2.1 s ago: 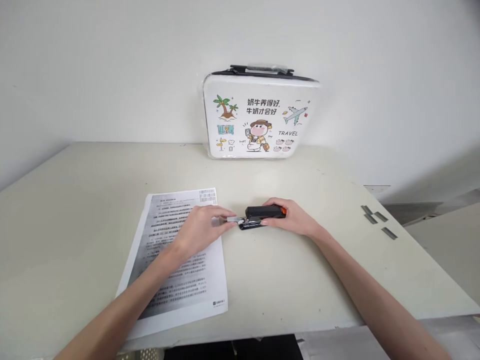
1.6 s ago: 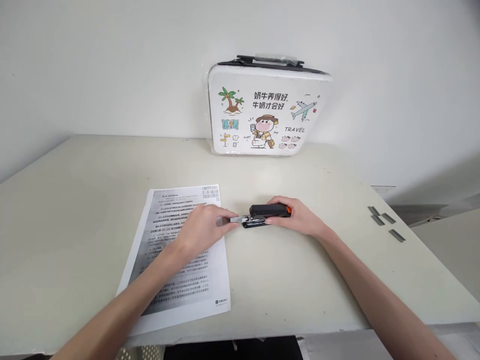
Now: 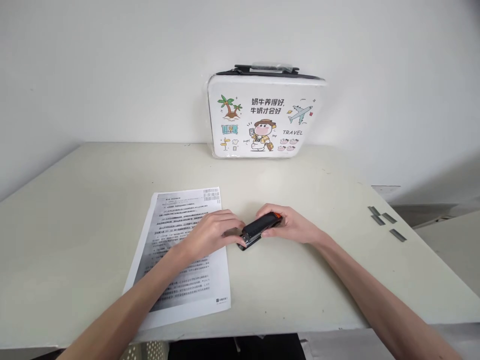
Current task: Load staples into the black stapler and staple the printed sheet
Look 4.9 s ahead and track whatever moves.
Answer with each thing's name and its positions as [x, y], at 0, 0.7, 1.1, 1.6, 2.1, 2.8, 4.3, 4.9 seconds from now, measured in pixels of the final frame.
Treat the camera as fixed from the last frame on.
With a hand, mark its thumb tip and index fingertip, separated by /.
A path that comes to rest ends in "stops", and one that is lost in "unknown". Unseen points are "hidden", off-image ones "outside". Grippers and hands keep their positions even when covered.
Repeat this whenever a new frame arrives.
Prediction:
black stapler with orange button: [260, 227] [260, 224] [264, 221] [266, 217] [267, 217] [267, 217] [249, 224] [266, 217]
printed paper sheet: [183, 255] [183, 255] [178, 256] [177, 290] [200, 288] [201, 283] [210, 285] [212, 286]
left hand: [249, 242]/[246, 236] [239, 235]/[236, 223] [211, 202]/[205, 190] [221, 210]/[214, 201] [233, 208]/[229, 200] [236, 264]/[250, 234] [246, 260]/[256, 233] [246, 259]/[256, 235]
right hand: [262, 234]/[260, 224] [262, 234]/[260, 221] [262, 229]/[263, 217] [265, 225]/[266, 214] [264, 225]/[266, 215] [263, 225]/[266, 215] [235, 204]/[234, 210] [237, 205]/[235, 208]

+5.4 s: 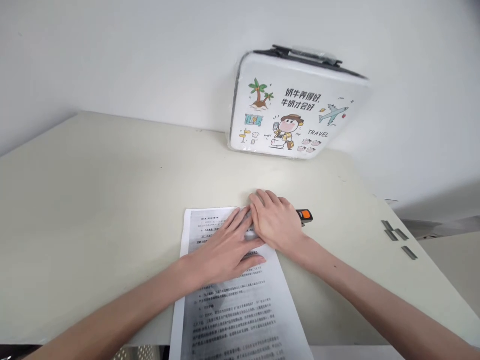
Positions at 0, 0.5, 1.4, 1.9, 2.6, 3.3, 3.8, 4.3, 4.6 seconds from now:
black stapler with orange button: [293, 217] [304, 237] [363, 259] [406, 262] [419, 253] [268, 200] [265, 198] [272, 201] [272, 205]
printed paper sheet: [234, 285] [228, 282] [232, 276] [305, 225] [362, 223] [356, 234] stops
left hand: [266, 261]/[270, 242] [259, 257]/[271, 239] [193, 313]/[211, 269] [305, 254]/[300, 215] [332, 238]/[332, 211] [232, 181]/[232, 183] [218, 172]/[222, 177] [217, 173]/[229, 180] [216, 181]/[235, 182]
right hand: [254, 206]/[252, 204] [298, 235]/[302, 231] [353, 265]/[346, 257] [370, 266]/[379, 252] [385, 259]/[389, 245] [270, 205]/[266, 197] [284, 194]/[268, 191] [281, 208]/[275, 200] [285, 210]/[274, 211]

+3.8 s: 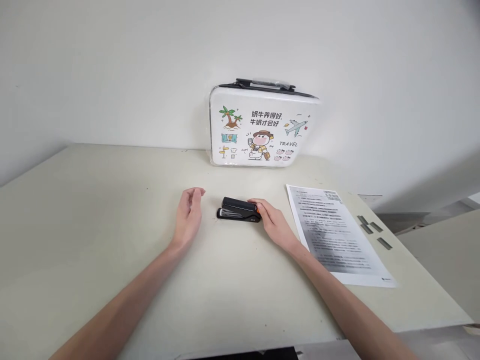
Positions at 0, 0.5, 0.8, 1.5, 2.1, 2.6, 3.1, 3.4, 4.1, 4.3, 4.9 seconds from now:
black stapler with orange button: [239, 210] [242, 212] [237, 215] [245, 208] [248, 206] [242, 200] [203, 182] [202, 182] [202, 175] stops
single strip of staples: hidden hidden hidden hidden [214, 216] [200, 212] [203, 211] [203, 212] [223, 221] [260, 220] [384, 236]
left hand: [198, 191]/[204, 194] [198, 191]/[211, 196] [199, 198]/[217, 197] unknown
right hand: [259, 205]/[247, 203] [256, 217]/[249, 211] [257, 219]/[245, 221] [270, 215]/[255, 212] [263, 213]/[258, 206] [245, 208]/[253, 201] [207, 188]/[211, 179] [212, 193]/[220, 177] [219, 225]/[223, 223] [262, 229]/[261, 226] [387, 235]/[384, 234]

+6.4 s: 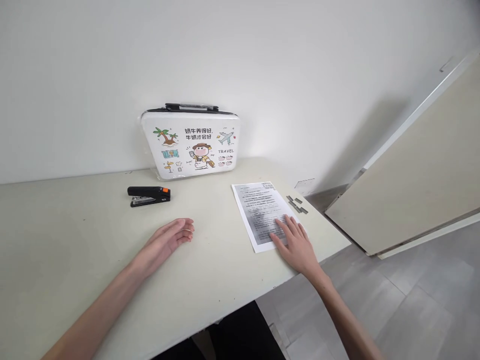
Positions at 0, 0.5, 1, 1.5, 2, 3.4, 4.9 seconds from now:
printed paper sheet: [265, 214] [219, 247] [165, 271] [163, 273] [147, 271] [147, 276] [147, 276]
bunch of staple strips: [295, 203] [295, 203] [295, 203] [295, 203] [295, 203] [251, 200] [180, 198]
left hand: [185, 221]/[193, 225] [188, 232]/[188, 227] [178, 237]/[176, 222] [173, 235]/[169, 222] [161, 231]/[160, 217] [134, 227]/[136, 220] [138, 236]/[138, 227]
right hand: [273, 236]/[275, 221] [238, 266]/[233, 250] [184, 294]/[177, 277] [231, 274]/[224, 256] [300, 238]/[303, 228] [245, 202]/[244, 194] [173, 193]/[172, 198]

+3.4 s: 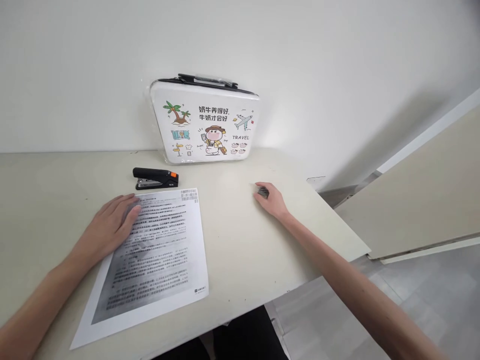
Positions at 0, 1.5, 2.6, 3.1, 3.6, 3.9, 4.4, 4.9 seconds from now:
bunch of staple strips: [263, 192] [188, 183] [188, 189] stops
left hand: [138, 210]/[140, 203] [142, 220]/[143, 209] [139, 221]/[141, 211] [139, 221]/[141, 211] [138, 223]/[140, 212] [138, 222]/[138, 211] [136, 217]/[133, 207] [137, 202]/[137, 189]
right hand: [257, 194]/[256, 185] [180, 176]/[178, 182] [185, 172]/[182, 178] [186, 174]/[185, 178] [199, 187]/[199, 185] [218, 211]/[217, 206] [256, 246]/[247, 244] [254, 252]/[244, 248]

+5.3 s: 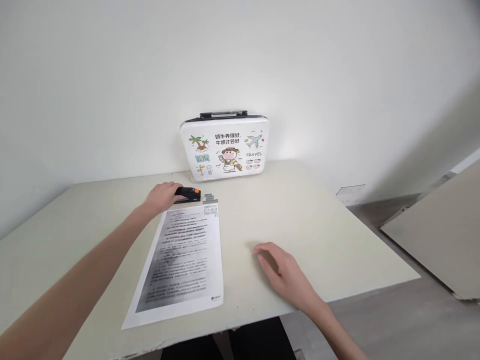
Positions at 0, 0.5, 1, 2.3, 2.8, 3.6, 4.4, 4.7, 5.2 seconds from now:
black stapler with orange button: [186, 194] [186, 192] [257, 237] [271, 246] stops
single strip of staples: hidden hidden hidden hidden hidden [208, 203] [203, 203] [220, 223] [224, 230]
left hand: [185, 195]/[183, 192] [180, 195]/[178, 189] [252, 240]/[249, 233] [254, 258]/[252, 252] [255, 254]/[250, 252] [205, 208]/[205, 205] [205, 202]/[202, 204] [217, 222]/[215, 221] [219, 230]/[224, 233]
right hand: [262, 259]/[254, 255] [263, 260]/[254, 256] [291, 239]/[282, 234] [292, 235]/[280, 239] [289, 236]/[278, 237] [276, 251]/[277, 239] stops

